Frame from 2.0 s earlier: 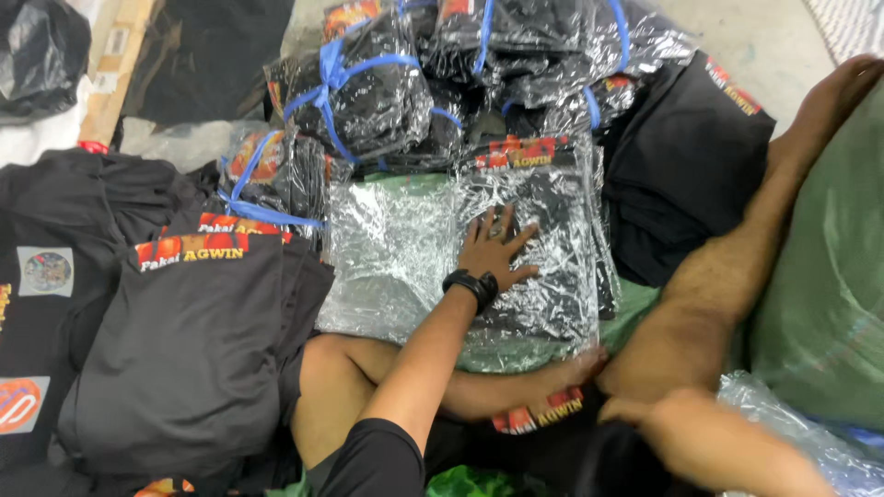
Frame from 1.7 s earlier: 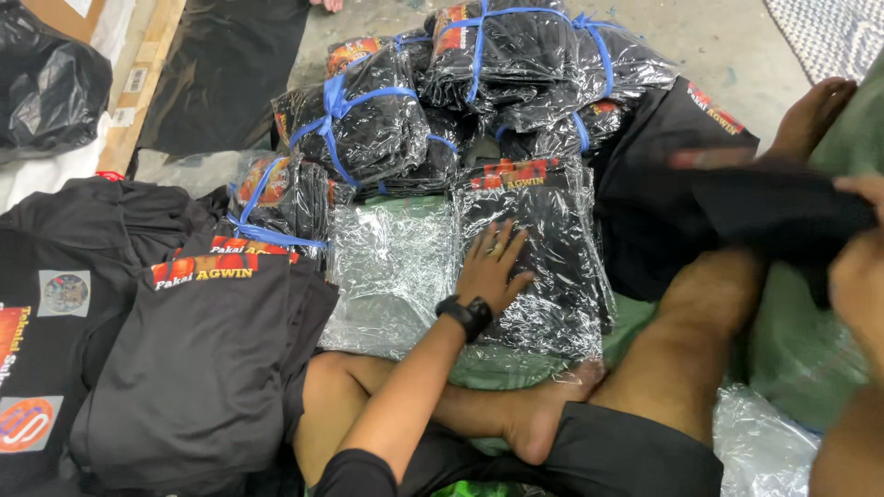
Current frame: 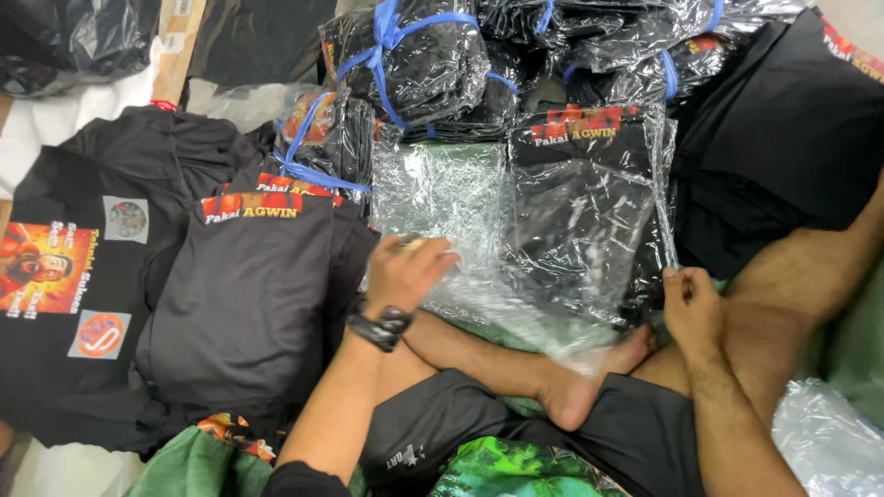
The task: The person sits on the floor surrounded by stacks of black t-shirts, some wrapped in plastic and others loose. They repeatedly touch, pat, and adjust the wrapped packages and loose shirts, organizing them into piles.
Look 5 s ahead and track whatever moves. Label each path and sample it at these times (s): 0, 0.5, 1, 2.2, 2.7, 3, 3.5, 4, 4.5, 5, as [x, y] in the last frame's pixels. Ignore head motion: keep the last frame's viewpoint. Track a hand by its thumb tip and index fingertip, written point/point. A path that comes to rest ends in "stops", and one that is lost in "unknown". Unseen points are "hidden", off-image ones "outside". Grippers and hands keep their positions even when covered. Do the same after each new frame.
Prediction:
clear plastic bag: [532, 269] [440, 234] [440, 223] stops
black printed t-shirt: [587, 204] [587, 204] [587, 204] [602, 208] [600, 208] [601, 210] [592, 208] [594, 218] [593, 217] [594, 238]
clear plastic bag: [591, 204] [591, 204] [591, 204] [605, 212] [603, 210] [604, 213] [595, 211] [597, 221] [595, 220] [596, 237]
left hand: [461, 256]/[453, 247] [381, 274]/[374, 272] [478, 283]/[443, 231] [591, 239]/[600, 204] [590, 240]/[598, 205] [587, 241]/[596, 207] [574, 238]/[581, 206] [575, 233]/[580, 204] [573, 227]/[577, 199] [602, 227]/[593, 187]
right hand: [670, 270]/[678, 279] [656, 275]/[661, 285] [600, 300]/[608, 287] [540, 294]/[538, 290] [545, 291]/[542, 287] [549, 295]/[544, 293] [580, 335]/[586, 292] [623, 325]/[644, 313] [624, 311]/[615, 294] [597, 309]/[586, 294]

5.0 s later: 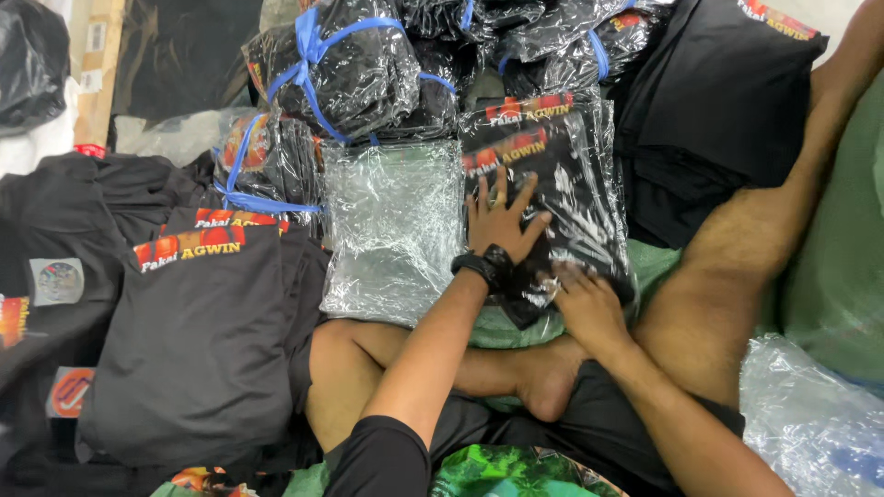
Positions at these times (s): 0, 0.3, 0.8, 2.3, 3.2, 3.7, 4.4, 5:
black printed t-shirt: [546, 228] [549, 353] hidden [709, 99] stops
clear plastic bag: [546, 228] [543, 252] [543, 254] [539, 226] [391, 243] stops
black printed t-shirt: [552, 138] [552, 138] [552, 138] [552, 138] [552, 138] [552, 138] [544, 193] [541, 195]
left hand: [549, 217]/[535, 178] [557, 250]/[549, 204] [532, 257]/[529, 214] [476, 289]/[472, 277] [336, 283]/[328, 283] [440, 280]/[412, 243] [530, 233]/[533, 199] [525, 233]/[527, 201]
right hand: [558, 298]/[546, 284] [629, 407]/[575, 404] unknown

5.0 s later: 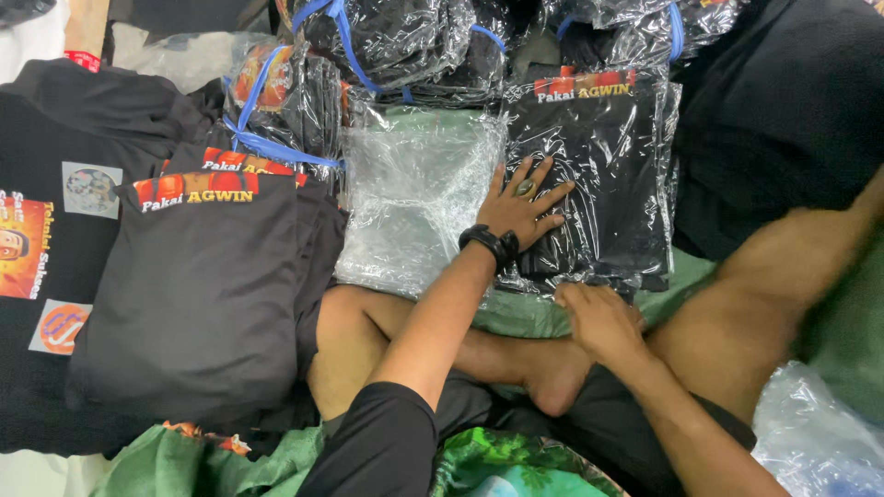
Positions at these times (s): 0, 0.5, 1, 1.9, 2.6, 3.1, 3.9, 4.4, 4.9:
black printed t-shirt: [587, 179] [593, 179] [597, 183] [591, 191] [709, 410] outside [823, 94] stops
clear plastic bag: [587, 184] [594, 184] [599, 188] [603, 194] [575, 233] [596, 228] [580, 212] [575, 210] [416, 204]
left hand: [564, 219]/[571, 184] [568, 218]/[575, 184] [564, 208]/[570, 178] [581, 185]/[582, 150] [588, 210]/[573, 158] [509, 284]/[530, 245] [502, 275]/[491, 276] [493, 259]/[494, 255] [345, 250]/[340, 239]
right hand: [563, 304]/[560, 292] [588, 289]/[593, 274] [634, 294]/[652, 281] [583, 276]/[585, 232] [846, 356]/[781, 312] outside [635, 289]/[642, 289] [642, 265]/[658, 268] [634, 274]/[645, 280]

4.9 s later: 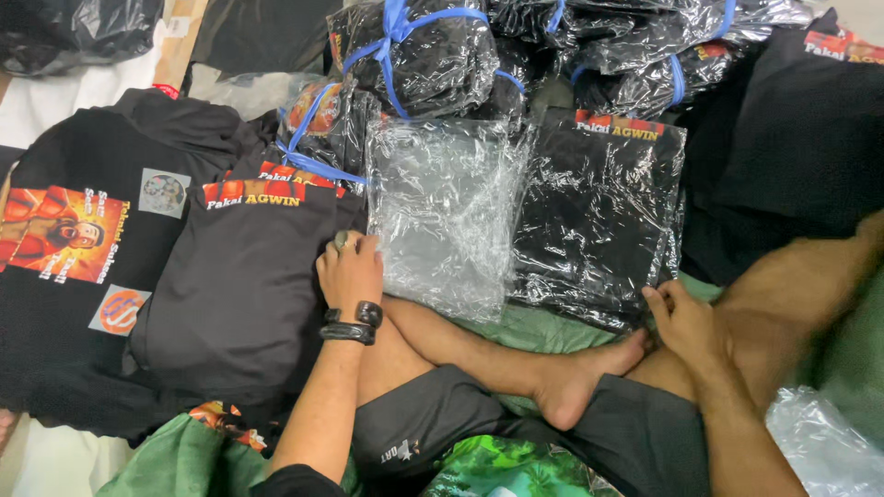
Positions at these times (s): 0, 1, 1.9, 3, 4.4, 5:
left hand: [379, 255]/[376, 244] [524, 235]/[523, 211] [572, 252]/[586, 224] [563, 242]/[578, 215] stops
right hand: [647, 292]/[658, 300] [541, 285]/[541, 273] [547, 285]/[553, 278] [544, 279]/[542, 272] [595, 309]/[598, 291] [624, 325]/[649, 315]

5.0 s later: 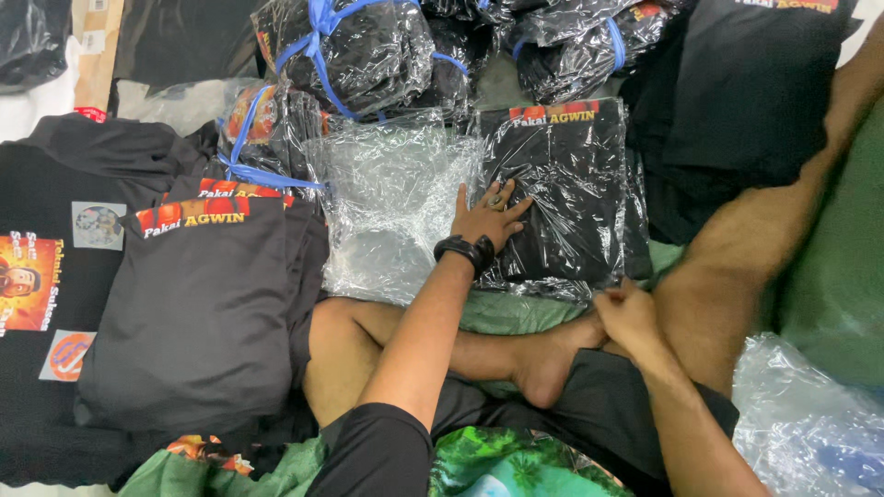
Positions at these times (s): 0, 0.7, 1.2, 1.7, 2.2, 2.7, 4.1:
black printed t-shirt: [558, 196] [558, 191] [562, 193] [548, 236] [657, 346] [801, 44] [664, 134]
clear plastic bag: [558, 202] [557, 198] [561, 193] [546, 244] [543, 247] [556, 236] [551, 212]
left hand: [523, 224]/[531, 196] [517, 223]/[527, 196] [522, 204]/[522, 180] [544, 216]/[528, 180] [543, 227]/[531, 186] [556, 214]/[542, 173] [504, 288]/[505, 257]
right hand: [589, 297]/[612, 284] [659, 288]/[664, 280] [553, 277]/[548, 239] [556, 329]/[537, 306] [796, 295]/[778, 277] [780, 167]/[758, 144] [621, 258]/[635, 257]

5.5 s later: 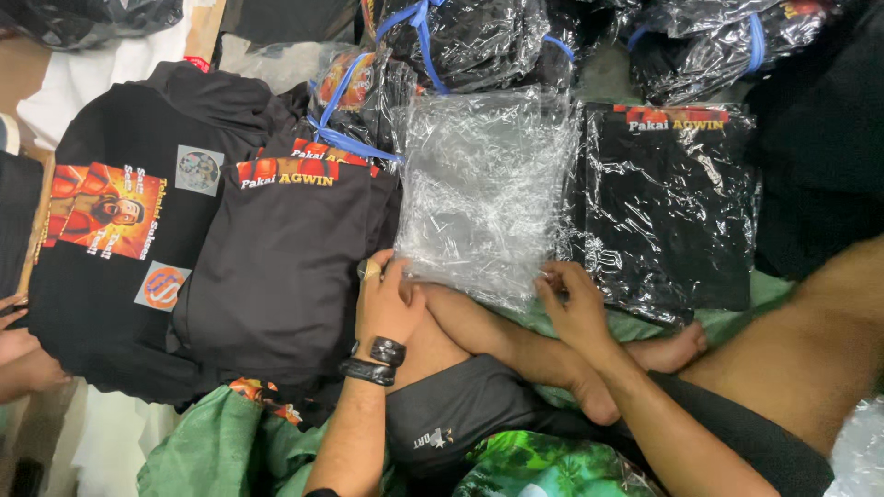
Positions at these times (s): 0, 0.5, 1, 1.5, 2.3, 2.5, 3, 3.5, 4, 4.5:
left hand: [414, 287]/[403, 263] [474, 196]/[441, 153] [512, 217]/[469, 170] [499, 207]/[455, 173] [509, 207]/[486, 179] [571, 225]/[569, 200] [638, 241]/[643, 202] [633, 239]/[639, 201] [622, 239]/[624, 200] [648, 244]/[657, 210]
right hand: [539, 282]/[544, 269] [519, 266]/[526, 248] [507, 268]/[520, 226] [486, 234]/[510, 203] [606, 298]/[606, 278] [599, 302]/[594, 282] [597, 290]/[596, 283] [599, 294]/[595, 286] [664, 327]/[665, 285] [658, 331]/[672, 326]

